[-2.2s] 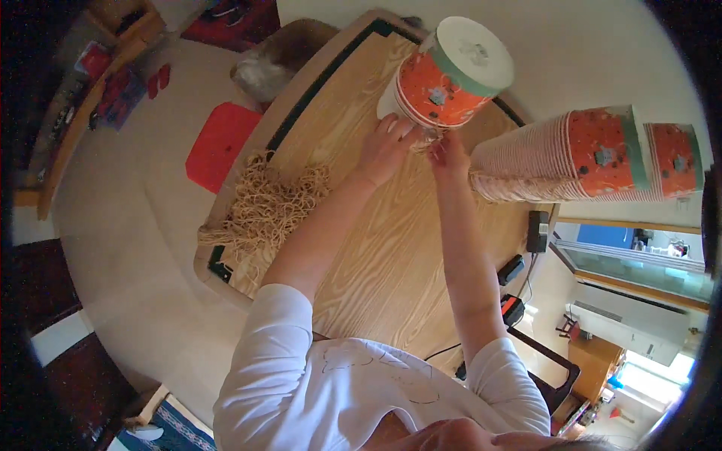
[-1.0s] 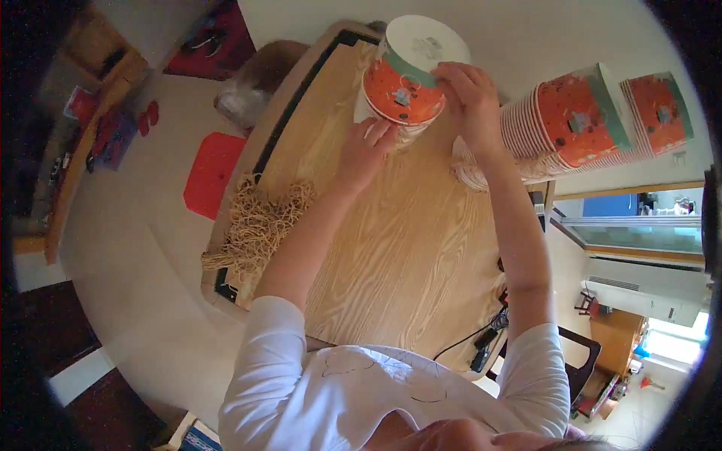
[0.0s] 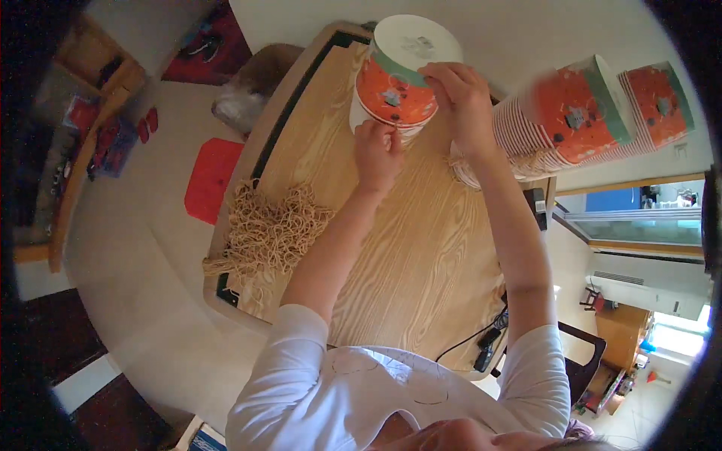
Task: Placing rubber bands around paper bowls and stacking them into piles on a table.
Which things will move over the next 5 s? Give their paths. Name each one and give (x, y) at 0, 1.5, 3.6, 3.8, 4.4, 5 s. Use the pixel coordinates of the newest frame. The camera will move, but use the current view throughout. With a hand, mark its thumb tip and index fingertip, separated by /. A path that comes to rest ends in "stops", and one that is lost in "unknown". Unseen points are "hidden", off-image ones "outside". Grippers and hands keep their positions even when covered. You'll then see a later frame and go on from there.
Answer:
orange paper bowl with green band: (404, 72) (405, 77) (437, 105) stops
orange paper bowl with green band: (581, 109) (581, 109) (487, 290) (458, 312) (364, 303) (405, 297)
left hand: (395, 134)/(391, 132) (391, 136)/(388, 132) (442, 349)/(452, 341) (412, 344)/(426, 340) (336, 336)/(350, 320) (342, 333)/(358, 303)
right hand: (434, 83)/(428, 72) (425, 90)/(422, 80) (578, 318)/(596, 303) (515, 338)/(537, 322) (400, 342)/(394, 336) (424, 306)/(432, 297)

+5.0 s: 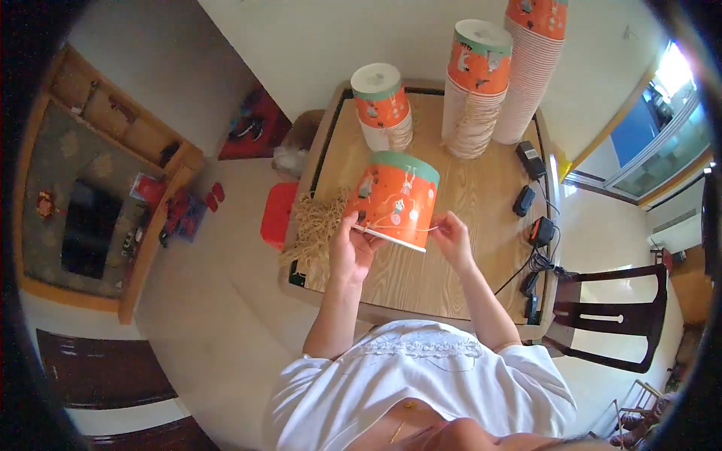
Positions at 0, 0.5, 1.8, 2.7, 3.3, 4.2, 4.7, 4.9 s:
orange paper bowl with green band: (395, 200) (392, 179) (376, 86) (377, 92) stops
left hand: (352, 213)/(364, 204) (356, 208)/(373, 202) (369, 127)/(360, 123) (390, 138)/(385, 136) (386, 145)/(381, 135) (409, 173)/(412, 157) (356, 342)/(308, 351) (369, 352)/(338, 360)
right hand: (431, 229)/(433, 219) (449, 183)/(451, 131) (413, 80)/(394, 70) (389, 96)/(380, 88) (391, 95)/(383, 88) (393, 103)/(384, 94) (478, 82)/(480, 63) (507, 56)/(507, 45)

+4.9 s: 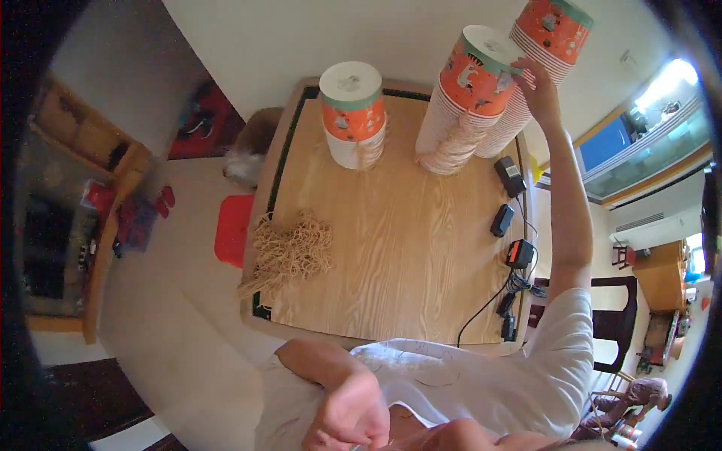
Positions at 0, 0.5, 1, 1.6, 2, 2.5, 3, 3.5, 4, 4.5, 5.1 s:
orange paper bowl with zebra print: (482, 71) (528, 29) (399, 248) (384, 252) (349, 229) (360, 254) (370, 194) (359, 53) (354, 81) (354, 94) (352, 101)
left hand: (380, 445)/outside (351, 401)/(349, 391) (386, 298)/(400, 284) (380, 285)/(393, 294) (344, 272)/(350, 260) (331, 277)/(333, 264) (334, 236)/(349, 228) (346, 182)/(344, 177) (362, 150)/(357, 143) (356, 150)/(354, 146) (347, 156)/(349, 145)
right hand: (515, 75)/(516, 63) (570, 36)/(565, 24) (470, 238)/(471, 218) (409, 287)/(411, 284) (367, 300)/(371, 281) (410, 256)/(412, 242) (437, 192)/(428, 167) (404, 43)/(392, 29) (396, 72)/(380, 59) (393, 84)/(376, 74) (392, 95)/(373, 82)

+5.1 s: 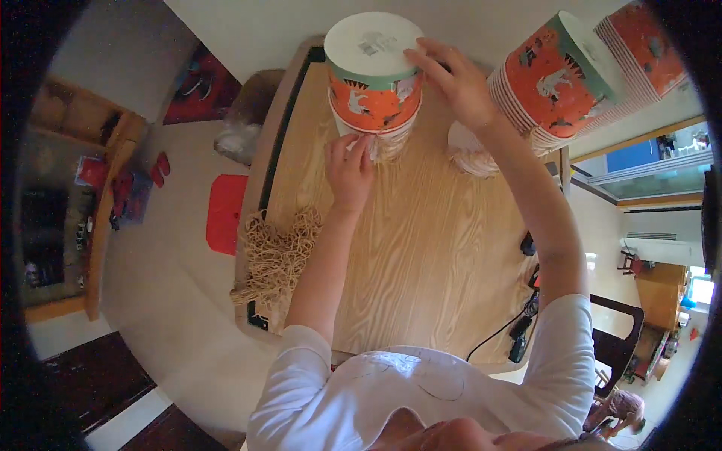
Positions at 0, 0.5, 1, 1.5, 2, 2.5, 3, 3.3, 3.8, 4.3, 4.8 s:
nested pair of orange paper bowls: (560, 77) (560, 77) (560, 77) (562, 75) (663, 65) (419, 302) (358, 276) (336, 286) (358, 281) (372, 286) (380, 254)
left hand: (363, 150)/(366, 137) (361, 151)/(368, 138) (368, 190)/(369, 175) (364, 282)/(368, 275) (360, 305)/(363, 297) (393, 361)/(386, 310) (343, 344)/(339, 304) (319, 338)/(314, 302) (314, 349)/(324, 316) (319, 337)/(331, 307) (327, 338)/(336, 307)
right hand: (436, 76)/(411, 55) (409, 82)/(390, 56) (404, 89)/(387, 67) (602, 94)/(603, 77) unknown

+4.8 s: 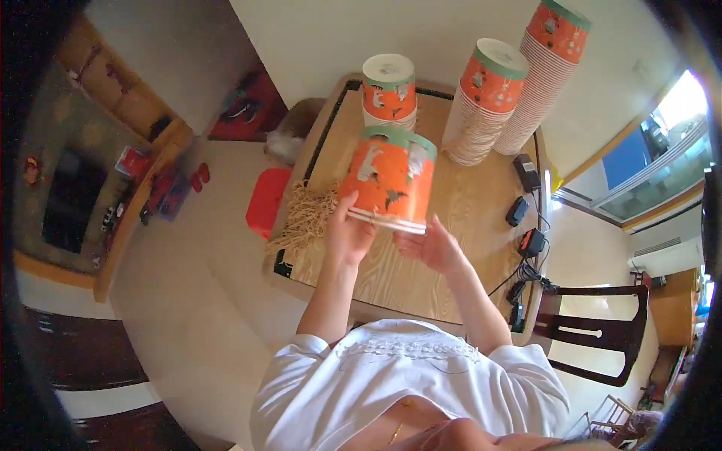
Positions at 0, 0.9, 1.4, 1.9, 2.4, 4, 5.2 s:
nested pair of orange paper bowls: (389, 179) (401, 49) (395, 57) (398, 76) (411, 77) (408, 70) (417, 70)
left hand: (351, 195)/(359, 183) (373, 63)/(354, 45) (380, 71)/(361, 57) (379, 93)/(363, 79) (377, 110)/(367, 99) (394, 109)/(382, 94) (399, 111)/(382, 100)
right hand: (433, 217)/(408, 221) (432, 42)/(420, 43) (414, 45)/(409, 48) (415, 62)/(410, 64) (436, 53)/(433, 51) (416, 61)/(409, 56) (433, 113)/(433, 116)

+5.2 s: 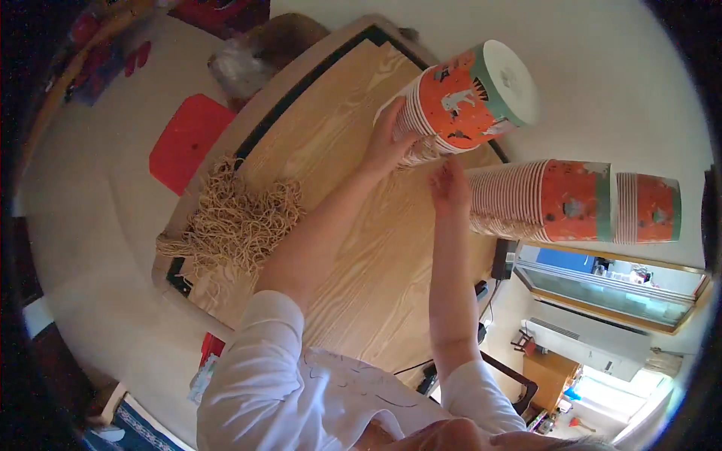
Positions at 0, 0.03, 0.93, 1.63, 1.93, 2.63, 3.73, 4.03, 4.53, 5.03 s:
left hand: (417, 136)/(402, 101) (416, 136)/(402, 101) (419, 130)/(405, 98) (421, 125)/(406, 94) (423, 124)/(407, 94) (434, 144)/(424, 135) (431, 134)/(422, 130) (425, 130)/(416, 133) (430, 135)/(420, 134) (423, 127)/(416, 128)
right hand: (453, 160)/(451, 162) (454, 160)/(451, 163) (459, 151)/(455, 156) (506, 123)/(521, 104) (501, 123)/(510, 106) (489, 120)/(501, 106) (487, 120)/(500, 107) (488, 124)/(503, 114) (432, 149)/(439, 146) (432, 157)/(440, 152)

